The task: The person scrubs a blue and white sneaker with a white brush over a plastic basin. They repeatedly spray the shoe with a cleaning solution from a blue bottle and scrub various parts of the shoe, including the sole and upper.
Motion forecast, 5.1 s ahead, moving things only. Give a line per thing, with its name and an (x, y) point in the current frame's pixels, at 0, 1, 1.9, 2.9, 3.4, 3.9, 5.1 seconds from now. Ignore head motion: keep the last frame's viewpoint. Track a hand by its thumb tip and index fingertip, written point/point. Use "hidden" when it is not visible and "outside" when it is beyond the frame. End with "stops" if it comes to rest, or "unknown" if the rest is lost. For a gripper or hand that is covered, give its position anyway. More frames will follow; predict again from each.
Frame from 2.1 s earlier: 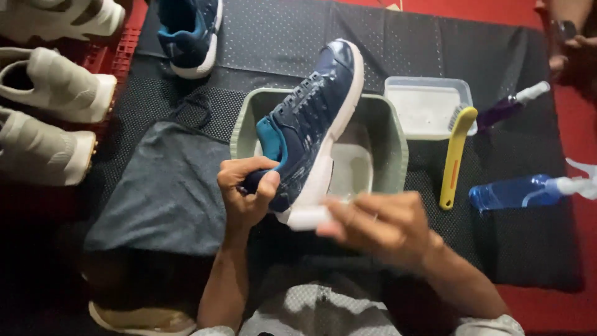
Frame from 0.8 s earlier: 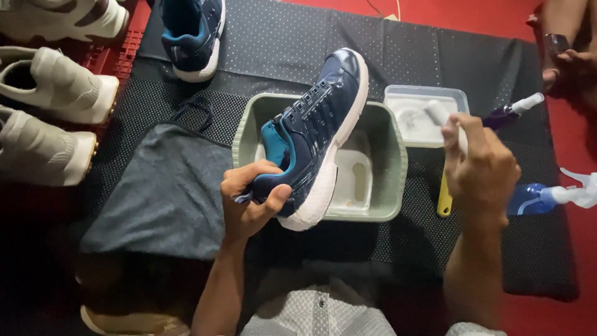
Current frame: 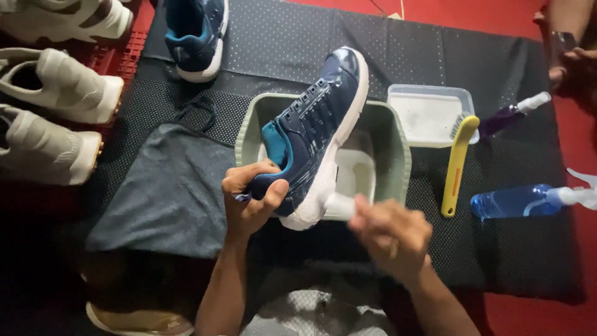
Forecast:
white scrubbing brush: (353, 208) (333, 234) (371, 145) (368, 149) (362, 145) (389, 111) (361, 152)
left hand: (285, 187)/(282, 185) (293, 180)/(289, 184) (291, 185)/(289, 189) (278, 177)/(273, 178) (273, 176)/(258, 191) (280, 182)/(271, 192) (278, 185)/(271, 181)
right hand: (351, 221)/(357, 206) (341, 232)/(339, 225) (373, 149)/(378, 144) (368, 154)/(372, 148) (361, 152)/(368, 147) (394, 115)/(399, 113) (358, 158)/(363, 153)

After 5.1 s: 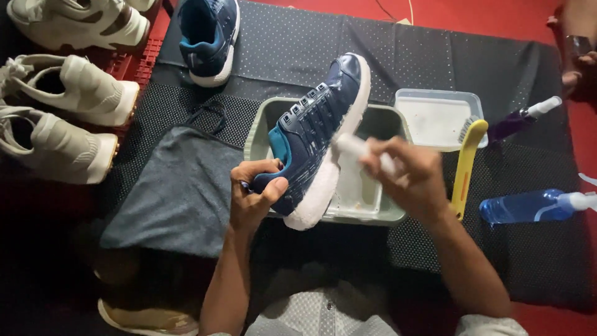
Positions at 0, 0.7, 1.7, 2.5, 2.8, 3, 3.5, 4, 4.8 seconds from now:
white scrubbing brush: (365, 153) (342, 223) (339, 220) (319, 246) (341, 223) (329, 233) (341, 212) (348, 189) (377, 141)
left hand: (284, 184)/(278, 181) (283, 186)/(279, 186) (290, 188)/(281, 194) (280, 182)/(279, 180) (282, 183)/(282, 181) (280, 184)/(280, 183) (287, 179)/(277, 190) (288, 180)/(279, 192) (284, 182)/(275, 188)
right hand: (362, 158)/(367, 154) (345, 236)/(349, 218) (345, 233)/(349, 214) (322, 250)/(326, 234) (338, 230)/(347, 225) (329, 241)/(335, 223) (343, 216)/(343, 201) (350, 189)/(355, 187) (373, 146)/(384, 143)

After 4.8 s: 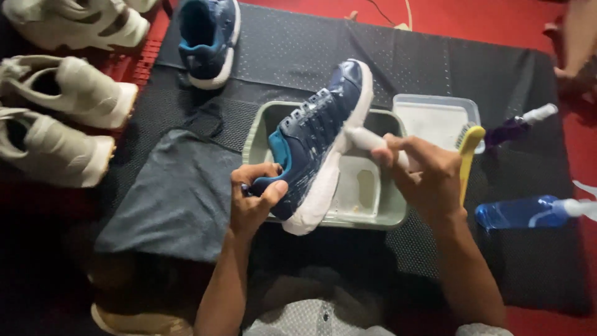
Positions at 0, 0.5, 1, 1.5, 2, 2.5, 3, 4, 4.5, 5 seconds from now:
white scrubbing brush: (377, 145) (370, 160) (375, 152) (386, 135) (386, 127) (383, 129) (353, 198) (379, 161) (385, 145) (379, 133)
right hand: (373, 149)/(384, 147) (373, 162)/(378, 160) (375, 156)/(385, 153) (392, 139)/(399, 138) (390, 133)/(395, 130) (389, 134)/(391, 134) (354, 200)/(358, 195) (385, 166)/(386, 158) (388, 148)/(389, 138) (390, 131)/(393, 132)

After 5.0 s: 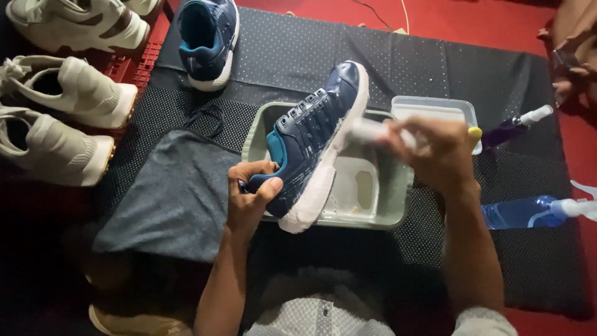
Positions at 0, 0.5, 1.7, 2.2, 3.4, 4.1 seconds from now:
white scrubbing brush: (379, 133) (393, 93) (382, 139) (392, 115) (359, 166) (347, 171)
right hand: (389, 132)/(393, 132) (396, 89)/(400, 90) (384, 143)/(391, 145) (398, 116)/(398, 120) (360, 167)/(364, 164) (348, 176)/(352, 178)

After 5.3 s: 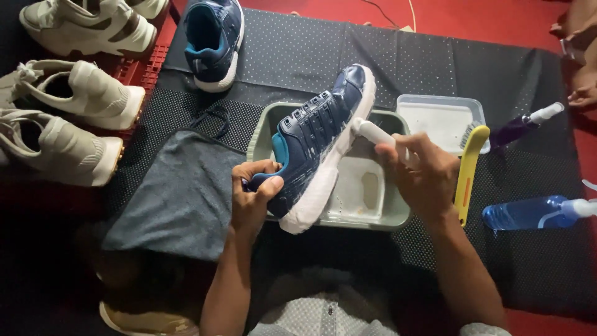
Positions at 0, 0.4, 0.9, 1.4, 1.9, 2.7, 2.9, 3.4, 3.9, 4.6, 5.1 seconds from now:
navy blue sneaker with white sole: (321, 147) (320, 147) (321, 148) (319, 145) (318, 145) (312, 147) (304, 144) (297, 140) stops
white scrubbing brush: (382, 139) (377, 145) (352, 173) (353, 169) (356, 167) (365, 158) (353, 157) (353, 162) (348, 168) (355, 144) (332, 175)
left hand: (282, 179)/(269, 194) (283, 179)/(270, 194) (282, 177)/(269, 195) (281, 174)/(268, 191) (280, 173)/(268, 191) (262, 174)/(256, 165) (249, 165)/(252, 159) (247, 147)/(244, 157) (242, 148)/(239, 155) (242, 147)/(244, 152) (244, 145)/(248, 143)
right hand: (382, 147)/(395, 148) (375, 151)/(391, 154) (353, 179)/(363, 179) (356, 178)/(366, 180) (357, 173)/(368, 177) (367, 161)/(373, 162) (353, 161)/(358, 160) (357, 167)/(361, 163) (358, 174)/(360, 172) (361, 152)/(365, 144) (341, 177)/(345, 170)

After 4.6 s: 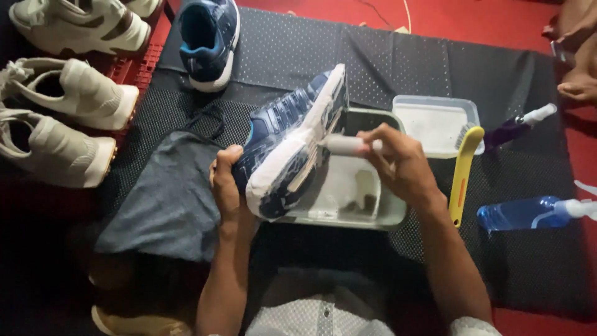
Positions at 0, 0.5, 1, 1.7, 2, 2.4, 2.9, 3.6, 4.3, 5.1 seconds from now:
white scrubbing brush: (352, 146) (328, 177) (328, 172) (354, 137) (367, 120) (359, 136) (340, 158) (347, 140) (332, 164) (340, 148)
left hand: (239, 148)/(240, 154) (241, 146)/(244, 145) (237, 145)/(243, 147) (236, 145)/(244, 145) (239, 149)/(246, 152) (242, 155)/(247, 168) (268, 167)/(245, 154) (265, 159)/(245, 148) (261, 164)/(240, 152) (261, 161)/(248, 153)
right hand: (358, 154)/(361, 146) (337, 178)/(342, 172) (338, 175)/(342, 167) (359, 141)/(364, 134) (371, 131)/(369, 136) (367, 149)/(363, 152) (347, 170)/(351, 165) (353, 153)/(356, 153) (338, 177)/(344, 173) (345, 160)/(350, 153)

